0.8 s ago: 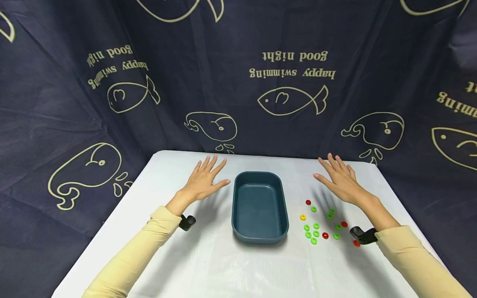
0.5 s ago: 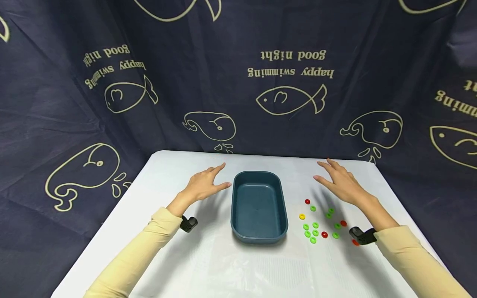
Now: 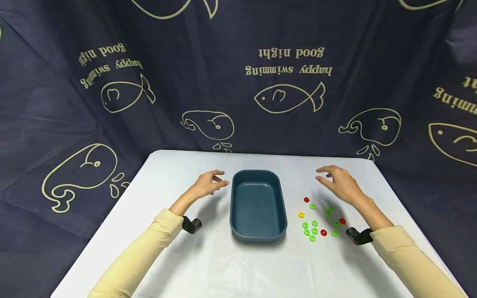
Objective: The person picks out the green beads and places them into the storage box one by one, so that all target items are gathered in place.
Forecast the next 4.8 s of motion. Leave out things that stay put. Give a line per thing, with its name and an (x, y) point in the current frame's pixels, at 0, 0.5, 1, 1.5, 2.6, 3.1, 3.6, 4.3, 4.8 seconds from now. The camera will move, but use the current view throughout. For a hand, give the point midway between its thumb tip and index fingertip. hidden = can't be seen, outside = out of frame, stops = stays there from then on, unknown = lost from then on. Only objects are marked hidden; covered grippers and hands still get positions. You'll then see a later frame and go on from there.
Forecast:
green ring bead: (312, 207) (312, 207) (312, 207) (312, 205) (283, 175) (256, 174) (245, 183) (243, 190) (243, 190)
left hand: (227, 178) (229, 190) (229, 196) (233, 197) stops
right hand: (318, 175) (318, 191) (313, 202) (312, 208) (284, 177) (256, 176) (245, 184) (243, 186) (251, 173)

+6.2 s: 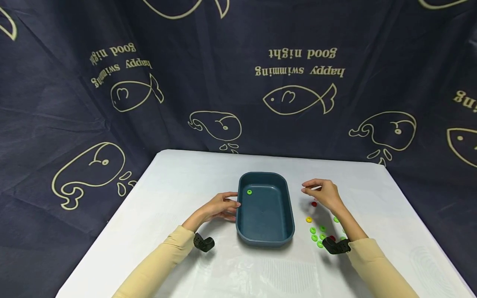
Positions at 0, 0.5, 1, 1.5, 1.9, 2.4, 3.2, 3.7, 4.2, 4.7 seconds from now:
green ring bead: (339, 214) (339, 214) (339, 213) (339, 212) (334, 204) (312, 188) (266, 178) (258, 186) (259, 192) (260, 192)
right hand: (305, 188) (329, 201) (340, 212) (341, 215) (335, 206) (313, 188) (266, 178) (257, 186) stops

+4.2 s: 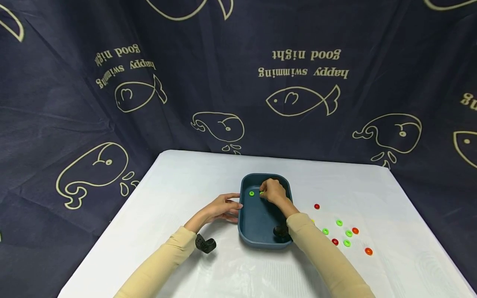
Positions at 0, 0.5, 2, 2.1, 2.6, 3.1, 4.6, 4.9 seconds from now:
green ring bead: (326, 231) (326, 231) (326, 231) (326, 231) (326, 231) (326, 231) (310, 202) (297, 191)
right hand: (261, 194) (262, 190) (300, 193) (304, 195) (319, 213) (325, 229) (310, 204) (297, 193)

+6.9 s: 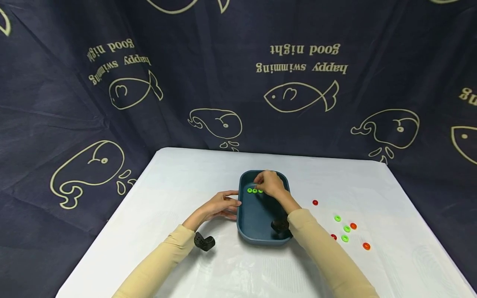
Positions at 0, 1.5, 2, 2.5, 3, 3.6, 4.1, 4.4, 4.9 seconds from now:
right hand: (255, 186) (280, 180) (293, 184) (307, 194) (313, 209) (316, 229) stops

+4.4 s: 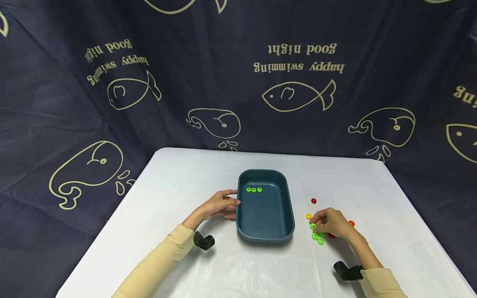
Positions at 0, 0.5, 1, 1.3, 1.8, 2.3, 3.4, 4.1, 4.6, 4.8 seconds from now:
green ring bead: (313, 226) (313, 226) (310, 209) (303, 197) (280, 183) (267, 178) (259, 185) (248, 185) stops
right hand: (314, 231) (314, 230) (311, 212) (304, 201) (281, 187) (268, 180) (259, 185) (260, 181) (267, 178) (273, 179)

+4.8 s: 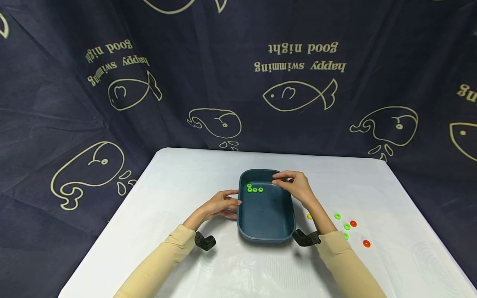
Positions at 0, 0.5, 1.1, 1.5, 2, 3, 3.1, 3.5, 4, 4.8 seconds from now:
green ring bead: (338, 216) (338, 216) (338, 216) (338, 216) (338, 216) (338, 213) (339, 213) (336, 205) (327, 194) (291, 176)
right hand: (274, 180) (300, 189) (325, 200) (336, 206) (339, 215) (340, 217) (341, 216) (337, 206) (328, 195) (291, 178)

